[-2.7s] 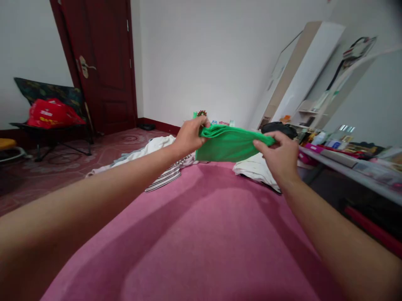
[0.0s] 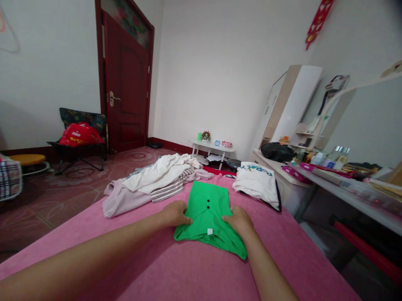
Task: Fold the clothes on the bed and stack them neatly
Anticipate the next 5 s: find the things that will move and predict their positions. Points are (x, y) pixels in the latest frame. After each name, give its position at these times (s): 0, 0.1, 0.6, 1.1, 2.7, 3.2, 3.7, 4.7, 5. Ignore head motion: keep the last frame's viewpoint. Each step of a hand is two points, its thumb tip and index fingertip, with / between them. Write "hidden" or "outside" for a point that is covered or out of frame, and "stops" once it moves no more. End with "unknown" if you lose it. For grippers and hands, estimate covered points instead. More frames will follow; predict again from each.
green buttoned shirt: (209, 216) (209, 216) (215, 204) (216, 216) (249, 173) (252, 173) (257, 178) stops
left hand: (191, 221)/(185, 216) (192, 219)/(189, 216) (238, 267)/(240, 248) (198, 190)/(200, 186) (202, 193)/(203, 191) stops

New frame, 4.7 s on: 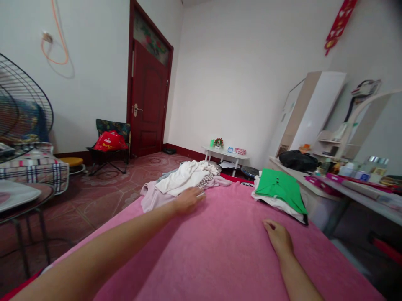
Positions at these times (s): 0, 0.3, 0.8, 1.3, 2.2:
white long-sleeved shirt: (187, 176) (188, 175) (213, 178) (245, 241) (215, 241)
right hand: (266, 222)/(263, 221) (266, 223)/(262, 222) (266, 217)/(263, 218) (244, 216)/(246, 220) (230, 219)/(232, 225)

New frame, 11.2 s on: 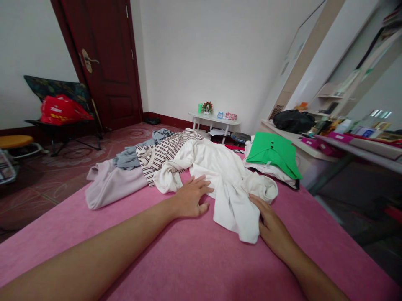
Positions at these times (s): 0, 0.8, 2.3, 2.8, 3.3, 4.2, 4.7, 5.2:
white long-sleeved shirt: (220, 176) (220, 173) (222, 168) (213, 170) (214, 244) (202, 224) (207, 224) (208, 214)
left hand: (206, 205)/(214, 191) (217, 210)/(232, 204) (230, 196)/(227, 186) (176, 181)/(174, 186) outside (144, 164)/(141, 164) (194, 173)/(189, 171) (200, 154)/(199, 145)
right hand: (254, 215)/(246, 198) (249, 209)/(247, 189) (266, 172)/(257, 165) (267, 180)/(263, 175) (287, 300)/(270, 289) (244, 182)/(243, 170) (229, 175)/(233, 175) unknown

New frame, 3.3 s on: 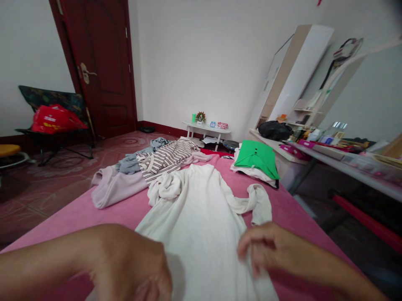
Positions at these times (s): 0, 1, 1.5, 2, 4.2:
white long-sleeved shirt: (204, 224) (195, 218) (200, 220) (200, 212) (202, 230)
left hand: outside (146, 168)/(143, 168) (188, 176)/(184, 174) (193, 159)/(192, 152) (166, 247)/(172, 252)
right hand: (250, 249)/(243, 251) (231, 182)/(230, 173) (219, 177)/(223, 178) unknown

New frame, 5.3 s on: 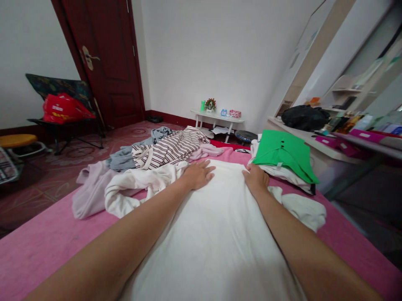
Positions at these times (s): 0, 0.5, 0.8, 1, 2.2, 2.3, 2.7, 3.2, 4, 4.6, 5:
white long-sleeved shirt: (217, 230) (203, 243) (203, 243) (196, 245) (211, 255) (211, 244) (201, 249) (202, 261) (242, 247) (240, 233) (225, 226)
left hand: (214, 175)/(215, 169) (214, 185)/(210, 172) (178, 242)/(188, 215) (138, 201)/(141, 192) (138, 253)/(151, 224) (125, 257)/(131, 227) outside outside unknown
right hand: (245, 170)/(246, 168) (222, 178)/(225, 170) (223, 184)/(227, 175) (223, 185)/(227, 176) unknown

